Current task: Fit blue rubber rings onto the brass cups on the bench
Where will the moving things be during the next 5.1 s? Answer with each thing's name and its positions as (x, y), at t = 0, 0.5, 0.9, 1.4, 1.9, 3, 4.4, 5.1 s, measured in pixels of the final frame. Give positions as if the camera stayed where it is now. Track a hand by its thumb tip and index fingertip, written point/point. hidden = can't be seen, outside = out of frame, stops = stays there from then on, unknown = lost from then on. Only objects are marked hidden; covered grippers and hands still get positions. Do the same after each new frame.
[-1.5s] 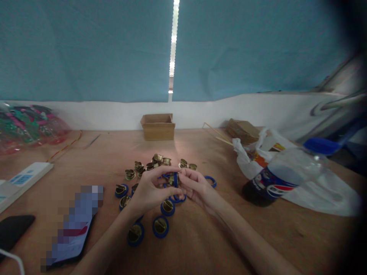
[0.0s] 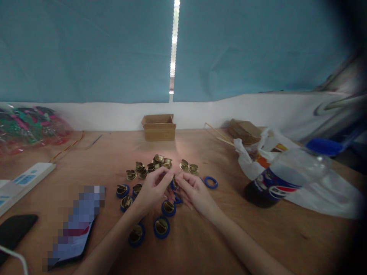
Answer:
brass cup with blue ring: (174, 183) (174, 177) (175, 173) (155, 170) (192, 232) (190, 226) stops
blue rubber ring: hidden hidden hidden hidden (156, 181) (155, 181) (153, 168) (155, 171)
left hand: (176, 172)/(177, 180) (177, 175)/(177, 169) (177, 180)/(175, 166) (163, 172)/(163, 162) (197, 247)/(196, 227) (162, 186)/(157, 178) (156, 173)/(158, 161) (157, 177)/(159, 167)
right hand: (175, 175)/(180, 188) (180, 172)/(183, 179) (177, 187)/(175, 184) (178, 180)/(177, 172) (188, 169)/(187, 173) (174, 174)/(165, 165) (178, 170)/(171, 164) (185, 170)/(186, 173)

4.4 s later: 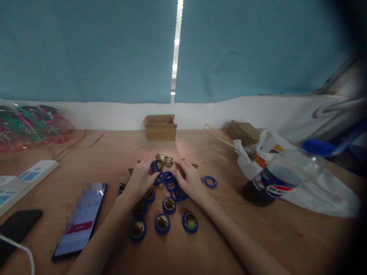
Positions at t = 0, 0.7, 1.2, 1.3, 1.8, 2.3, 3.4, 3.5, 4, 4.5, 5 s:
blue rubber ring: (155, 167) (157, 170) (162, 173) (163, 173) (166, 174) (169, 173) (172, 180) (171, 178) (172, 176) (171, 175) (166, 166)
brass cup: hidden hidden (170, 169) (170, 169) (171, 171) (170, 173) (172, 180) (171, 178) (172, 175) (171, 174) (166, 166)
left hand: (157, 171)/(159, 160) (158, 176)/(160, 166) (170, 178)/(169, 163) (170, 177)/(170, 163) (172, 179)/(171, 165) (173, 178)/(173, 165) (168, 176)/(173, 175) (167, 173)/(171, 173) (172, 176)/(174, 171) (172, 176)/(173, 167) (167, 168)/(167, 169)
right hand: (178, 169)/(171, 163) (186, 169)/(187, 172) (173, 171)/(174, 174) (173, 171)/(174, 174) (174, 171)/(175, 175) (173, 172)/(173, 172) (174, 171)/(173, 178) (174, 171)/(172, 177) (177, 172)/(176, 180) (177, 171)/(177, 180) (174, 175)/(174, 181)

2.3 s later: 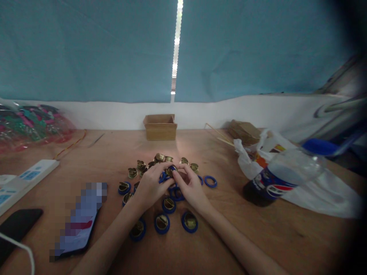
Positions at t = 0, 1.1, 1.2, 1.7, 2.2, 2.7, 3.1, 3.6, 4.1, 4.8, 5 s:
blue rubber ring: (169, 173) (171, 180) (171, 178) (171, 175) (171, 174) (166, 166) (160, 161) stops
brass cup: (170, 173) (171, 180) (171, 177) (171, 174) (171, 173) (166, 166) (161, 163) stops
brass cup with blue ring: (169, 204) (169, 204) (169, 204) (169, 204) (169, 204) (169, 204) (176, 210) hidden hidden hidden hidden
left hand: (172, 177)/(173, 164) (168, 175)/(173, 175) (167, 172)/(171, 173) (171, 176)/(174, 170) (171, 175)/(173, 167) (167, 168)/(167, 168) (162, 162)/(163, 162) (159, 160)/(157, 161) stops
right hand: (173, 171)/(173, 171) (174, 170)/(173, 177) (174, 170)/(172, 176) (176, 172)/(176, 180) (176, 170)/(177, 180) (174, 175)/(174, 180) (172, 200)/(176, 204) (163, 196)/(165, 192) (161, 200)/(165, 192) (161, 199)/(162, 189) (161, 199)/(162, 189)

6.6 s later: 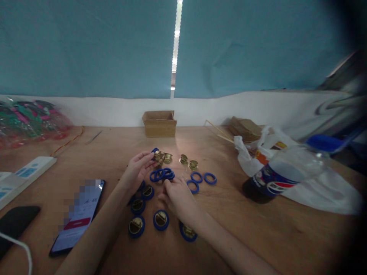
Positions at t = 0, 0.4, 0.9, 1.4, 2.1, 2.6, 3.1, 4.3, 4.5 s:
blue rubber ring: (155, 154) (155, 153) (156, 153) (158, 155) (158, 156) (159, 156) (158, 156) (163, 164) (165, 166)
brass cup: (157, 157) (157, 156) (157, 156) (159, 157) (160, 158) (160, 158) (160, 159) (163, 164) (165, 166)
left hand: (154, 154)/(152, 154) (154, 154)/(151, 154) (155, 155)/(152, 155) (156, 157)/(154, 156) (157, 158)/(155, 156) (158, 158)/(156, 157) (158, 159)/(156, 157) (169, 172)/(162, 153) (172, 174)/(167, 155)
right hand: (161, 194)/(165, 190) (162, 193)/(165, 190) (161, 197)/(164, 190) (165, 206)/(162, 197) (166, 206)/(164, 197) (167, 203)/(162, 203) (167, 194)/(160, 197) (177, 165)/(180, 175) (180, 164)/(181, 174)

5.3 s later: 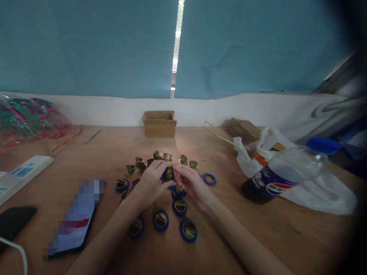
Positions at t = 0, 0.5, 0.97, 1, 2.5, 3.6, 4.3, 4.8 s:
blue rubber ring: (169, 173) (168, 175) (168, 174) (168, 174) (169, 178) (168, 173) (169, 174) (163, 194)
brass cup: (170, 173) (170, 174) (169, 174) (169, 174) (170, 177) (169, 172) (168, 173) (164, 194)
left hand: (172, 180)/(176, 166) (171, 180)/(176, 167) (171, 178)/(175, 168) (171, 178)/(175, 168) (176, 189)/(178, 180) (169, 182)/(174, 166) (178, 180)/(176, 167) (173, 205)/(165, 194)
right hand: (176, 167)/(178, 175) (175, 169)/(177, 177) (170, 172)/(174, 178) (170, 172)/(173, 178) (172, 171)/(176, 177) (171, 181)/(171, 183) (177, 170)/(179, 176) (180, 168)/(182, 172)

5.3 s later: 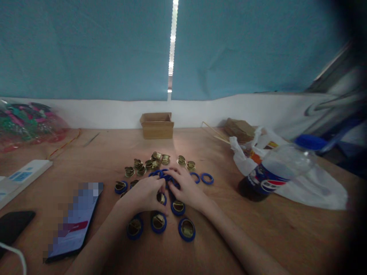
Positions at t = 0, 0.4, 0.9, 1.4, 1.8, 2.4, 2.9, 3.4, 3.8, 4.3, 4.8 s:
blue rubber ring: hidden hidden (165, 173) (169, 167) (167, 170) (170, 167) (168, 167) (169, 168) (171, 171) (172, 175) (168, 168)
brass cup: (140, 170) (140, 169) (140, 167) (145, 159) (158, 164) (170, 167) (168, 166) (169, 168) (171, 173) (173, 175) (169, 168)
left hand: (169, 215)/(163, 194) (169, 187)/(162, 187) (145, 170)/(141, 168) (154, 160)/(150, 157) (167, 169)/(161, 161) (170, 171)/(172, 163) (167, 166)/(171, 162) (166, 166)/(172, 159) (170, 171)/(174, 163) (172, 178)/(176, 167) (169, 171)/(171, 162)
right hand: (172, 182)/(164, 174) (167, 183)/(157, 174) (168, 176)/(164, 173) (171, 168)/(168, 170) (169, 172)/(170, 170) (174, 167)/(176, 161) (173, 168)/(173, 164) (175, 166)/(172, 171) (175, 166)/(174, 171) (175, 164)/(175, 174) (171, 172)/(168, 169)

